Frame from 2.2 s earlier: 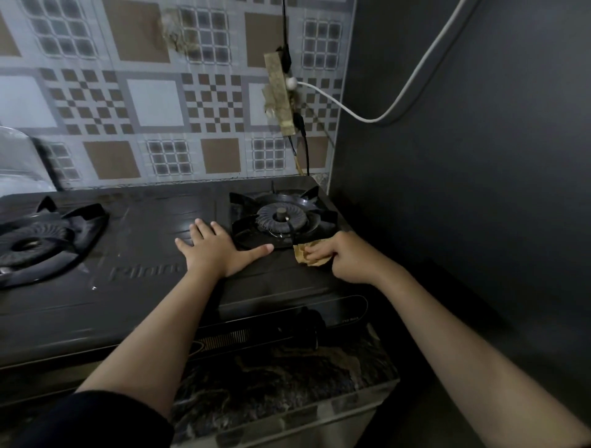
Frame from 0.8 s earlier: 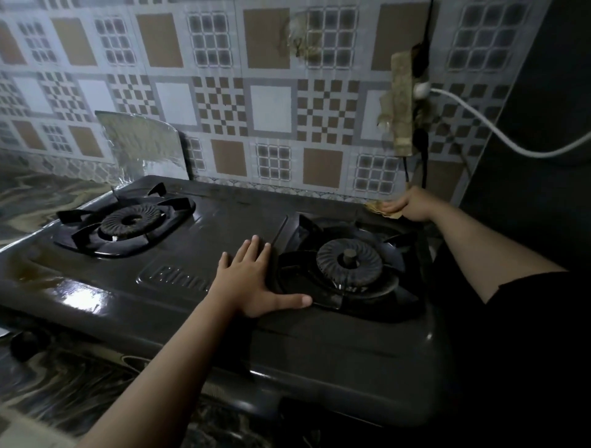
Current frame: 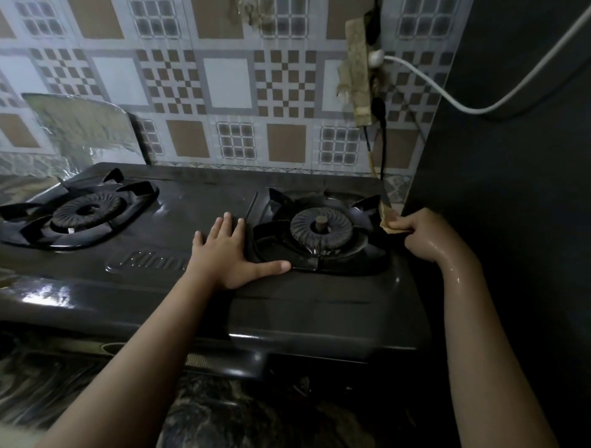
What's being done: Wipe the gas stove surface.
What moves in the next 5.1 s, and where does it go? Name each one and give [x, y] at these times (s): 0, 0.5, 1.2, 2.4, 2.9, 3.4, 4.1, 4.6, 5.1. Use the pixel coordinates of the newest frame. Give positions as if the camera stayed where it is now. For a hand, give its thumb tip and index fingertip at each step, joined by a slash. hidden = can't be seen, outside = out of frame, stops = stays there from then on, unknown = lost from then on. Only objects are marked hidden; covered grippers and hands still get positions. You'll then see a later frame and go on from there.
yellow-brown cleaning cloth: [389, 220] [382, 281] [171, 273] [147, 172] [157, 179] [195, 205] [237, 179] [169, 241] [179, 183]
left hand: [287, 266]/[241, 215] [273, 268]/[239, 226] [118, 313]/[101, 264] [139, 292]/[104, 240] [137, 292]/[103, 242] [125, 294]/[104, 243] stops
right hand: [407, 240]/[386, 220] [404, 304]/[393, 303] [191, 290]/[173, 263] [156, 177]/[147, 169] [178, 180]/[162, 189] [211, 192]/[188, 208] [250, 194]/[247, 184] [198, 246]/[192, 254] [194, 181]/[190, 185]

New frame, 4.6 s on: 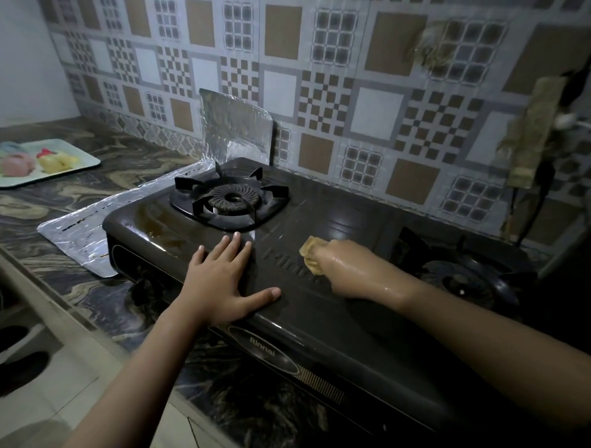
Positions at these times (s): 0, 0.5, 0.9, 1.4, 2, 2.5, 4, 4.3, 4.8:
yellow-brown cleaning cloth: [313, 254] [311, 196] [350, 206] [359, 201] [327, 201] [363, 208] [194, 252] [224, 257] [124, 212]
left hand: [278, 292]/[251, 235] [278, 290]/[251, 234] [278, 290]/[251, 236] [278, 291]/[252, 235] [279, 291]/[252, 235] [279, 293]/[252, 234] [203, 273]/[126, 237] [203, 273]/[127, 233] [204, 274]/[130, 229]
right hand: [336, 267]/[331, 274] [326, 198]/[319, 200] [363, 203]/[358, 207] [360, 206]/[367, 206] [335, 205]/[326, 204] [363, 204]/[366, 206] [238, 243]/[185, 259] [255, 232]/[218, 265] [141, 214]/[120, 209]

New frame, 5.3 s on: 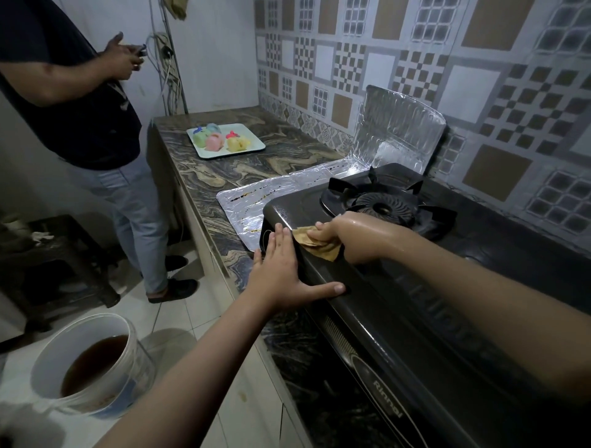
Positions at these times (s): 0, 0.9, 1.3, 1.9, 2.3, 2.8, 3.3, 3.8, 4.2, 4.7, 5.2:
yellow-brown cleaning cloth: [316, 242] [304, 192] [282, 220] [345, 254] [297, 202] [315, 237] [379, 295] [355, 171] [307, 192] [324, 179] [346, 181]
left hand: [342, 288]/[285, 223] [342, 288]/[286, 223] [341, 286]/[284, 227] [341, 290]/[288, 220] [342, 289]/[288, 219] [341, 288]/[286, 220] [343, 290]/[288, 221] [331, 254]/[289, 202] [329, 238]/[296, 192] [340, 222]/[310, 179] [341, 222]/[314, 179]
right hand: [352, 245]/[305, 230] [308, 198]/[294, 194] [309, 221]/[277, 220] [359, 245]/[349, 253] [302, 202]/[303, 193] [325, 235]/[321, 225] [379, 287]/[368, 276] [376, 163]/[346, 158] [324, 182]/[305, 190] [333, 166]/[319, 175] [365, 170]/[346, 179]

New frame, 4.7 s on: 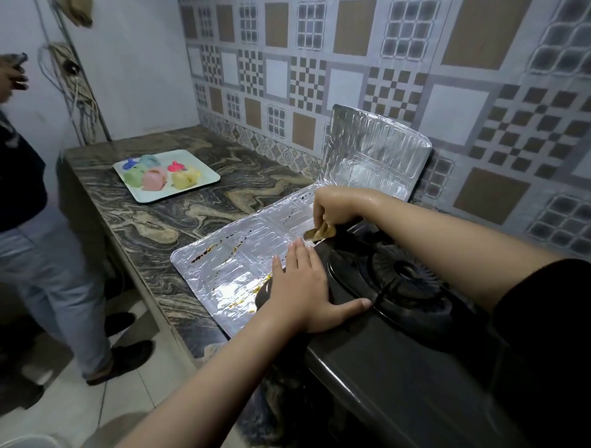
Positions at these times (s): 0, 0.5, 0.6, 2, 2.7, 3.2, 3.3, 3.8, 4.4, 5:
yellow-brown cleaning cloth: [319, 233] [346, 230] [345, 229] [509, 280] [495, 256] [400, 208] [388, 200] [381, 212] [422, 223] [466, 226]
left hand: [367, 305]/[308, 240] [368, 304]/[311, 238] [368, 303]/[316, 237] [371, 307]/[333, 232] stops
right hand: [330, 216]/[312, 227] [368, 215]/[345, 228] [365, 212]/[344, 226] [536, 290]/[504, 277] [512, 271]/[493, 259] [418, 212]/[401, 208] [404, 206]/[388, 202] [396, 213]/[379, 211] [449, 230]/[425, 223] [480, 237]/[469, 227]

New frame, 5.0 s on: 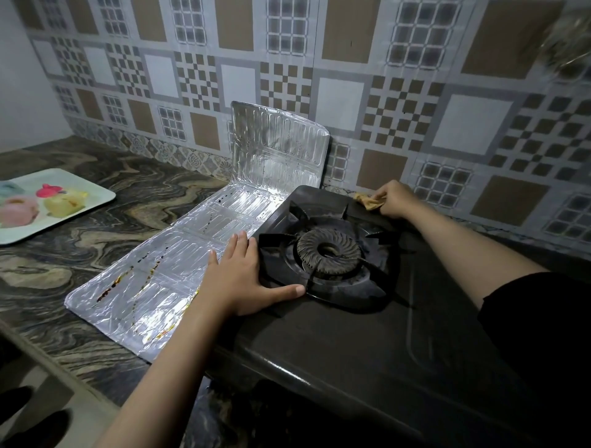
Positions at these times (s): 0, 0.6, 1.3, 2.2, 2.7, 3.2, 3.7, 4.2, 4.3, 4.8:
yellow-brown cleaning cloth: [368, 200] [400, 220] [400, 301] [467, 302] [366, 419] outside [384, 444] [265, 339] [264, 326] [236, 253]
left hand: [301, 290]/[254, 231] [301, 290]/[253, 231] [305, 299]/[257, 267] [317, 316]/[270, 283] [317, 316]/[272, 283] [317, 317]/[271, 283] [284, 312]/[248, 278] [243, 332]/[243, 291] [240, 329]/[242, 291] [216, 254]/[217, 242]
right hand: [380, 208]/[371, 201] [415, 232]/[400, 221] [415, 322]/[396, 295] [484, 324]/[481, 298] outside/[376, 429] outside outside/[391, 439] [285, 340]/[257, 325] [277, 328]/[253, 313] [232, 224]/[229, 229]

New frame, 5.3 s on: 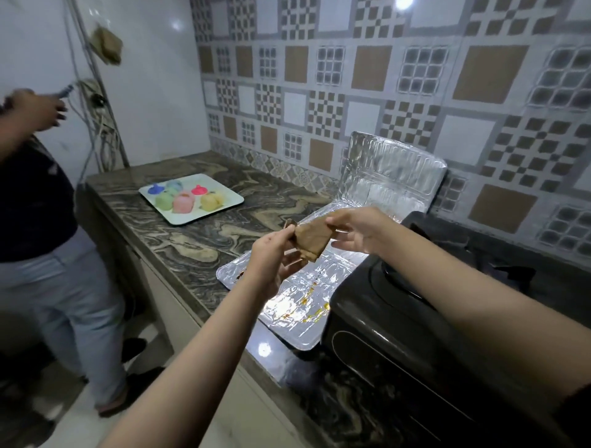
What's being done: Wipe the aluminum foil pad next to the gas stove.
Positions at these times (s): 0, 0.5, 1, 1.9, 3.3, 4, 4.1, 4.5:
yellow-brown cleaning cloth: [313, 237] [278, 237] [283, 221] [248, 265] [271, 253] [287, 303] [278, 289] [239, 266]
left hand: [295, 228]/[300, 234] [260, 234]/[266, 235] [266, 300]/[229, 269] [267, 309]/[226, 273] [266, 309]/[232, 270] stops
right hand: [325, 225]/[327, 218] [287, 233]/[288, 229] [292, 221]/[293, 222] [263, 280]/[239, 268] [280, 272]/[275, 252] [310, 289]/[289, 308] [298, 273]/[275, 285] [257, 277]/[237, 266]

